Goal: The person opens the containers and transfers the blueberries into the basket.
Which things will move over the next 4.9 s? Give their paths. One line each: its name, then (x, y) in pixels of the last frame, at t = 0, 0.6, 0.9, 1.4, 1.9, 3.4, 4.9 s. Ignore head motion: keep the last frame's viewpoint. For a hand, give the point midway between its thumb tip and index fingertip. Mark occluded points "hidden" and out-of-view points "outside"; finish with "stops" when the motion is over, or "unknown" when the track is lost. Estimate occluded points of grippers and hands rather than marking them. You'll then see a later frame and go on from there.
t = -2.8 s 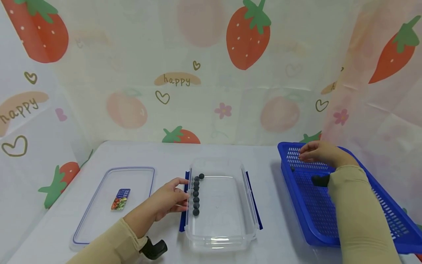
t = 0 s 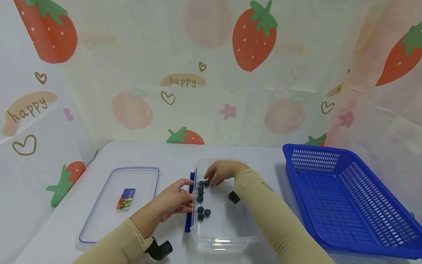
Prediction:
blueberry: (206, 183) (205, 186) (207, 189) (205, 181) (214, 161) (303, 162) hidden
right hand: (206, 180) (205, 183) (207, 185) (204, 178) (213, 160) (294, 161) (260, 141)

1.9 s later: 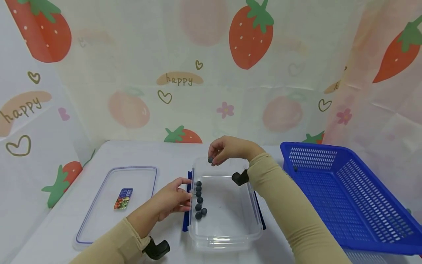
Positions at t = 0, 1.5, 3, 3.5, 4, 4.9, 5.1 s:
blueberry: (210, 160) (300, 160) hidden hidden hidden hidden hidden
right hand: (210, 159) (292, 159) (258, 140) (215, 162) (201, 176) stops

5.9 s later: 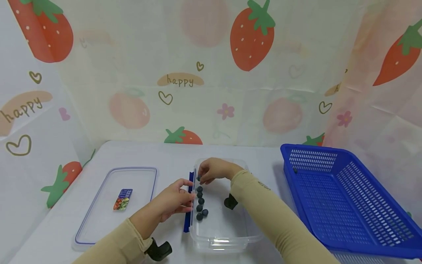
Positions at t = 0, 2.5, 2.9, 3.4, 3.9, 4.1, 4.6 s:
blueberry: (198, 179) (311, 164) hidden hidden hidden hidden hidden
right hand: (198, 176) (302, 163) (300, 160) (268, 144) (236, 149) (225, 155) (203, 172)

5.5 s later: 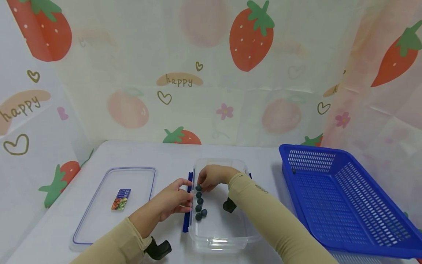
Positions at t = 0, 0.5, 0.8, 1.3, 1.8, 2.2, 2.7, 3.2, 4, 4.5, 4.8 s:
blueberry: (198, 188) (198, 183) (199, 179) (212, 159) (243, 153) (281, 152) (295, 164) (294, 171) hidden hidden hidden
right hand: (199, 184) (197, 180) (198, 176) (211, 159) (240, 152) (273, 151) (288, 162) (288, 168) (271, 144) (222, 154) (206, 166)

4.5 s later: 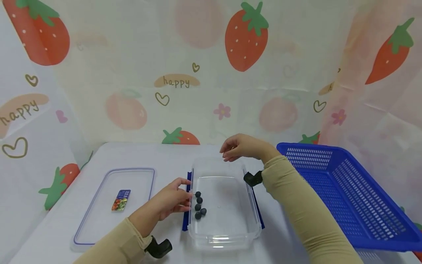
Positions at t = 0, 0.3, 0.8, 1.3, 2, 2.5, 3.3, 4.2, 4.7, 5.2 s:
blueberry: (198, 194) (198, 194) (198, 194) (198, 192) (196, 191) (197, 181) (221, 145) (298, 141) (299, 154) hidden
right hand: (220, 154) (204, 166) (199, 180) (197, 186) (196, 186) (197, 177) (220, 145) (290, 142) (292, 153) (294, 150)

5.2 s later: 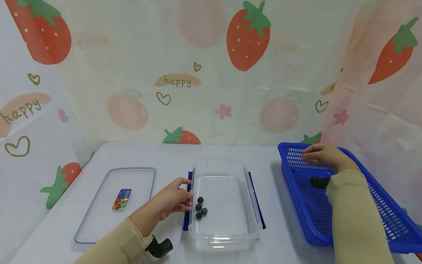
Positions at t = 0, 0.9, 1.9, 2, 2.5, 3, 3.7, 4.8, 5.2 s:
blueberry: (200, 200) (200, 200) (200, 200) (200, 200) (200, 200) (199, 200) (198, 192) (208, 163) (246, 142)
right hand: (296, 151) (239, 142) (201, 172) (200, 175) (199, 185) (198, 191) (197, 187) (207, 163) (240, 144)

